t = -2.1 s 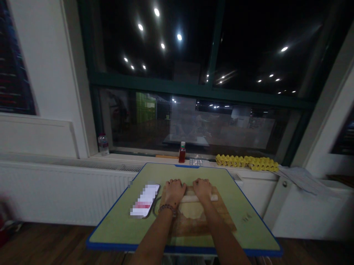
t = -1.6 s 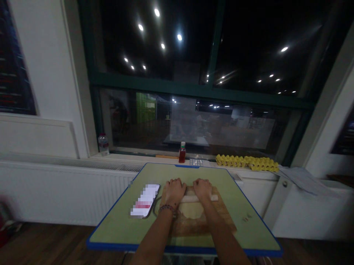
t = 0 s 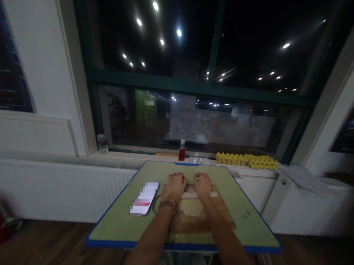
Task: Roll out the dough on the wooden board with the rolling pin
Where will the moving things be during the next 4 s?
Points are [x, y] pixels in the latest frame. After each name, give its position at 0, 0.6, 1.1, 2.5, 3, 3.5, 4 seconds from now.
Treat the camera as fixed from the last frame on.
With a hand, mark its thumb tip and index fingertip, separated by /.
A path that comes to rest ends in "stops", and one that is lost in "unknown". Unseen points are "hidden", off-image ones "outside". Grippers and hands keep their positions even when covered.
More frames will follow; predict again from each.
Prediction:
left hand: [184, 178]/[184, 180] [183, 180]/[182, 182] [183, 183]/[181, 184] [185, 183]/[181, 182] [186, 185]/[182, 184] [184, 180]/[181, 180] [184, 178]/[183, 180]
right hand: [197, 175]/[196, 177] [197, 178]/[197, 180] [195, 181]/[197, 184] [194, 183]/[197, 184] [194, 185]/[196, 185] [194, 179]/[198, 180] [194, 179]/[197, 180]

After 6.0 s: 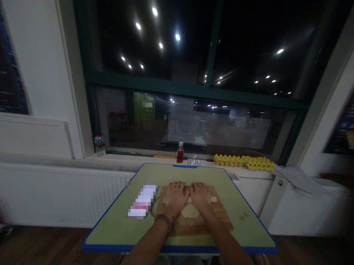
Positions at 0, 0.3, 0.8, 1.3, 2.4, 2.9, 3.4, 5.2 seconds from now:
pale wooden rolling pin: [190, 200] [190, 196] [190, 194] [188, 194] [189, 193] stops
left hand: [186, 189]/[185, 186] [186, 184]/[183, 181] [182, 182]/[179, 178] [179, 182]/[177, 178] [179, 180]/[176, 178] [177, 176]/[175, 174] [176, 174]/[174, 173] unknown
right hand: [192, 189]/[192, 187] [191, 183]/[194, 183] [196, 181]/[196, 179] [196, 184]/[195, 182] [201, 181]/[201, 183] [199, 177]/[200, 180] [198, 176]/[200, 178] [198, 179]/[200, 181]

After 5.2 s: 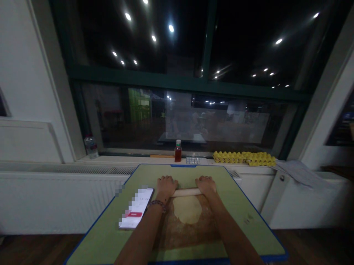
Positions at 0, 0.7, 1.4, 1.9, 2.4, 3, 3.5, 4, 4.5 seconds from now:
pale wooden rolling pin: [187, 192] [188, 196] [190, 206] [190, 201] [189, 196] [190, 207] [190, 198] [191, 212] [190, 203]
right hand: [198, 180]/[200, 182] [202, 190]/[199, 189] [204, 200]/[201, 190] [199, 190]/[200, 185] [196, 185]/[196, 181] [195, 201]/[196, 192] [193, 188]/[194, 183] [200, 210]/[196, 202] [197, 192]/[195, 186]

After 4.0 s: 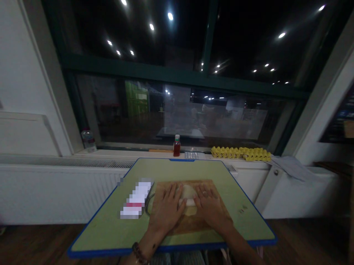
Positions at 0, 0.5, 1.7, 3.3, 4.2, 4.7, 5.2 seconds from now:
pale wooden rolling pin: [189, 202] [188, 194] [187, 208] [190, 209] [187, 201] [186, 192] [186, 193]
left hand: [183, 201]/[183, 187] [181, 184]/[180, 175] [177, 202]/[179, 190] [179, 208]/[181, 197] [179, 193]/[180, 185] [178, 180]/[174, 173] [181, 183]/[177, 176]
right hand: [198, 200]/[194, 194] [194, 185]/[193, 179] [200, 204]/[201, 192] [197, 201]/[194, 193] [192, 191]/[190, 186] [187, 179]/[191, 175] [186, 182]/[187, 180]

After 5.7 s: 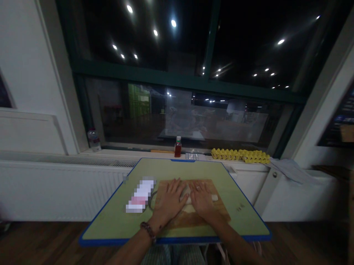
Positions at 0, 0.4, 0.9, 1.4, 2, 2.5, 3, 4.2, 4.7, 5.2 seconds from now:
pale wooden rolling pin: [190, 199] [190, 198] [189, 204] [189, 192] [192, 200] [190, 196] [189, 189] [187, 187] [186, 187] [205, 179]
left hand: [187, 194]/[185, 184] [184, 184]/[180, 174] [181, 190]/[180, 181] [182, 179]/[177, 171] [186, 192]/[184, 183] [184, 184]/[183, 177] [185, 178]/[183, 171] [176, 176]/[174, 172] [178, 177]/[177, 176] [184, 183]/[183, 175]
right hand: [192, 191]/[189, 184] [191, 188]/[190, 184] [186, 201]/[186, 189] [188, 180]/[192, 173] [191, 192]/[190, 186] [189, 186]/[187, 180] [190, 171]/[194, 167] [195, 176]/[194, 176] [184, 192]/[184, 185] [200, 175]/[201, 174]

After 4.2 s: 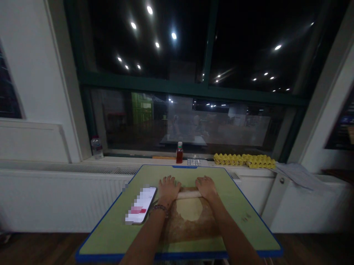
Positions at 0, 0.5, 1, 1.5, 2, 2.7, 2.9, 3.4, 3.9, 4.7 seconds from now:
pale wooden rolling pin: [189, 194] [189, 195] [208, 185] [206, 187] [205, 187] [206, 187] [206, 187] [205, 187] [205, 187] [193, 192]
flat round dough: [190, 208] [190, 208] [190, 208] [190, 208] [190, 208] [190, 208] [191, 207] [191, 205] [184, 195] [181, 204]
left hand: [179, 183]/[176, 179] [180, 184]/[179, 183] [186, 190]/[186, 182] [192, 200]/[188, 191] [193, 201]/[188, 194] [193, 201]/[190, 193] [191, 199]/[190, 189] [189, 190]/[187, 193] [187, 201]/[185, 203] [173, 197]/[176, 193]
right hand: [198, 183]/[197, 182] [186, 200]/[187, 193] [202, 181]/[204, 180] [201, 184]/[202, 182] [200, 185]/[201, 182] [200, 185]/[201, 184] [200, 185]/[201, 184] [200, 185]/[201, 183] [200, 186]/[202, 183] [189, 195]/[188, 191]

